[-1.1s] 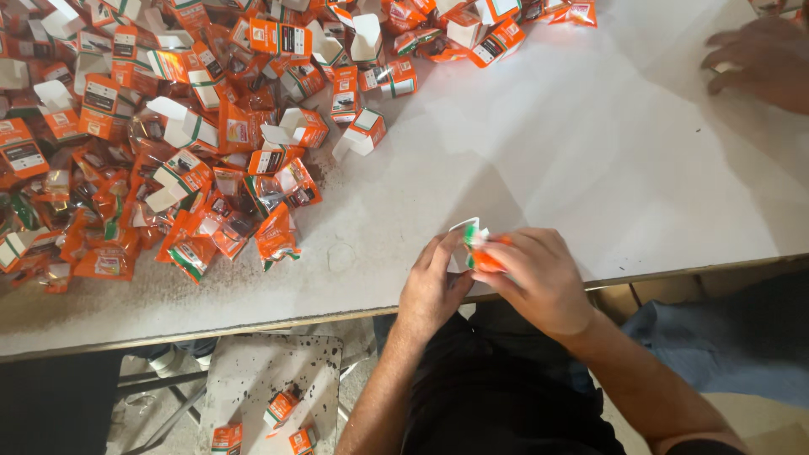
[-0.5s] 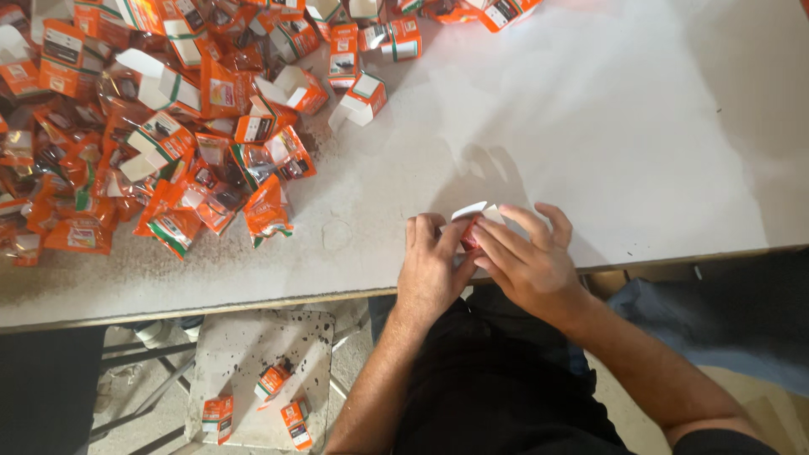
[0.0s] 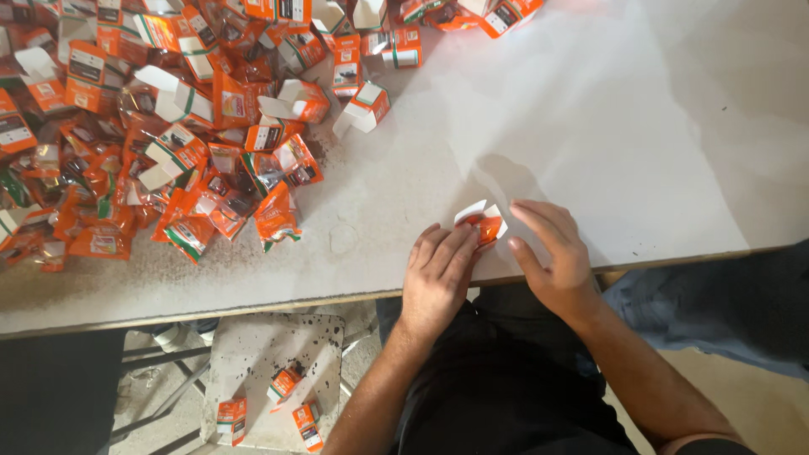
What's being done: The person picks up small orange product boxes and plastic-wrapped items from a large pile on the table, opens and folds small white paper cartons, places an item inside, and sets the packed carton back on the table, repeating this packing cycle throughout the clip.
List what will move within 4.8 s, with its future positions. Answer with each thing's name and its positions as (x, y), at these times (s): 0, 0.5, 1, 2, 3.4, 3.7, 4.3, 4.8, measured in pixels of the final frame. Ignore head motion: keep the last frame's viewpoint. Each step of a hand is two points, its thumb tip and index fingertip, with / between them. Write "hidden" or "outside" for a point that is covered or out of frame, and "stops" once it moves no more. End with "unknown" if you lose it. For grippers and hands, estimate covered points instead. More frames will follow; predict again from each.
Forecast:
orange and white carton: (482, 227) (477, 231) (480, 238) (677, 48) stops
orange and white carton: (508, 14) (508, 14) (508, 14) (505, 127) (488, 249) (494, 250) (487, 238) (487, 234)
orange plastic-wrapped item: hidden hidden hidden hidden (528, 244) (512, 228) (495, 241) (494, 246)
left hand: (476, 252)/(476, 230) (475, 256)/(469, 234) (473, 257)/(453, 244) (496, 133)/(520, 82) (457, 272)/(469, 251) (498, 273)/(484, 246) (487, 263)/(478, 223) (493, 265)/(487, 226)
right hand: (512, 238)/(513, 208) (492, 244)/(481, 233) (483, 255)/(472, 232) (502, 50)/(494, 11) (506, 235)/(508, 226) (503, 234)/(515, 220) (498, 276)/(488, 217) (516, 253)/(495, 232)

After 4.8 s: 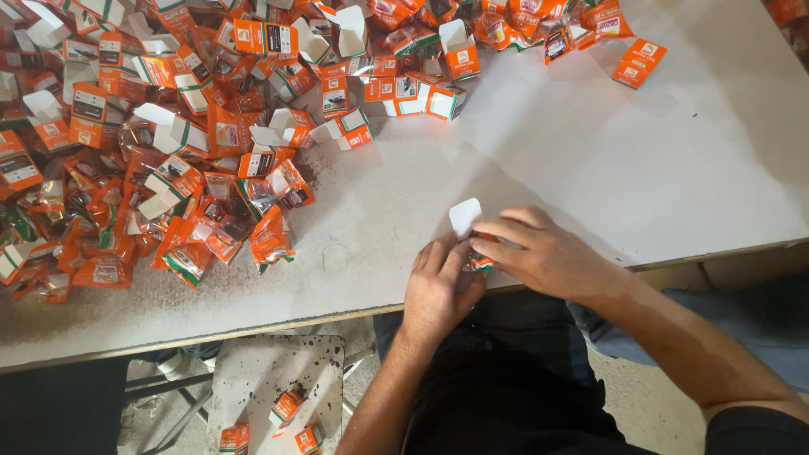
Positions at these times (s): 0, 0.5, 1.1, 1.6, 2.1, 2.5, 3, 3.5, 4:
orange and white carton: (470, 246) (476, 250) (478, 238) (479, 247) (482, 254) (488, 248) (687, 34) stops
orange plastic-wrapped item: (480, 258) (479, 259) (481, 238) hidden hidden hidden hidden hidden hidden
orange and white carton: (442, 101) (442, 101) (442, 101) (442, 101) (442, 101) (442, 101) (402, 100) (384, 231) (488, 266)
orange plastic-wrapped item: (559, 42) (559, 42) (559, 42) (559, 42) (559, 42) (559, 42) (566, 28) (546, 202) (521, 256)
left hand: (481, 277)/(472, 239) (478, 277)/(460, 253) (477, 269)/(472, 240) (481, 273)/(474, 253) (481, 274)/(456, 256) (475, 278)/(477, 265) (448, 145)/(415, 108) (394, 241)/(385, 213) (489, 285)/(471, 248)
right hand: (502, 264)/(480, 244) (495, 268)/(475, 252) (486, 267)/(479, 246) (492, 257)/(480, 241) (486, 266)/(480, 248) (499, 268)/(483, 252) (521, 57)/(539, 9) (523, 214)/(533, 196) (520, 234)/(508, 223)

